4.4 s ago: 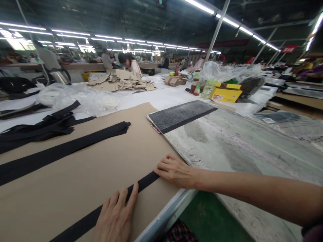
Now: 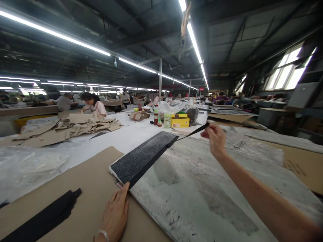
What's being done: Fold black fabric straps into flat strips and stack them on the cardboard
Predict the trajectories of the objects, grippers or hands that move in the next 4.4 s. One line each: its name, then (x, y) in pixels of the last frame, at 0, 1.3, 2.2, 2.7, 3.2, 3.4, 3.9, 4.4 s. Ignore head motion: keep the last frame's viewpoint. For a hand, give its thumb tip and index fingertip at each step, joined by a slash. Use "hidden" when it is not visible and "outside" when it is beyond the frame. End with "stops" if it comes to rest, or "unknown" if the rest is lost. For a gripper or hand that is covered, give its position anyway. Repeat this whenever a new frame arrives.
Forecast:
black fabric strap: (175, 140) outside outside outside hidden hidden hidden hidden

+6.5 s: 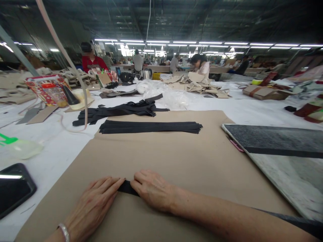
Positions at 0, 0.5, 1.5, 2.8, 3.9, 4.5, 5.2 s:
black fabric strap: (207, 204) (207, 205) (216, 207) (203, 208) (188, 203) (147, 185) (156, 189)
left hand: (114, 193)/(125, 181) (114, 193)/(131, 182) (112, 193)/(134, 180) (111, 189)/(119, 178) (155, 211)/(162, 187) (136, 189)/(144, 175) (133, 193)/(152, 181)
right hand: (136, 188)/(135, 189) (145, 191)/(143, 191) (177, 201)/(171, 199) (214, 213)/(202, 207) (196, 208)/(187, 202) (153, 188)/(149, 186) (174, 197)/(173, 197)

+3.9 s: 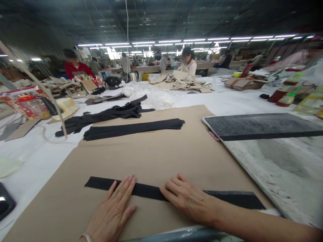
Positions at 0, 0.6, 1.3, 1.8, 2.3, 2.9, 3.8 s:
black fabric strap: (164, 194) (128, 183) (135, 186) (134, 186) (132, 185) (145, 189) (157, 193)
left hand: (136, 206)/(140, 183) (117, 188)/(125, 175) (115, 193)/(132, 179) (114, 195)/(134, 180) (116, 191)/(129, 177) (165, 205)/(182, 195) (167, 206)/(190, 197)
right hand: (171, 197)/(163, 193) (132, 186)/(129, 184) (151, 191)/(151, 190) (169, 196)/(167, 195) (191, 202)/(187, 201) (200, 206)/(196, 203) (230, 215)/(221, 207)

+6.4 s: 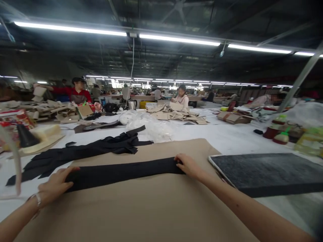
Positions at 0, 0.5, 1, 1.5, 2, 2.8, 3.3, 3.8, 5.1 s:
black fabric strap: (126, 169) (160, 167) hidden hidden hidden hidden hidden hidden hidden
right hand: (181, 165)/(177, 162) (214, 177)/(210, 175) (266, 201)/(261, 200) (260, 196)/(260, 198) (272, 201)/(269, 202) unknown

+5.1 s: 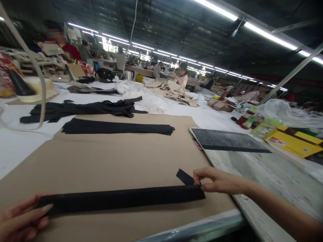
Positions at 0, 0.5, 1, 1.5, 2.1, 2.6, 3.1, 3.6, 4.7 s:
black fabric strap: (129, 198) (126, 202) (140, 199) (127, 197) (130, 195) (127, 197) (126, 197) (125, 196) (136, 193)
right hand: (204, 191)/(198, 189) (207, 193)/(199, 186) (157, 173)/(152, 172) (65, 203)/(62, 203) (61, 201)/(58, 199) (60, 199)/(50, 202) (59, 200)/(48, 206) (57, 206)/(43, 209) (68, 206)/(66, 209)

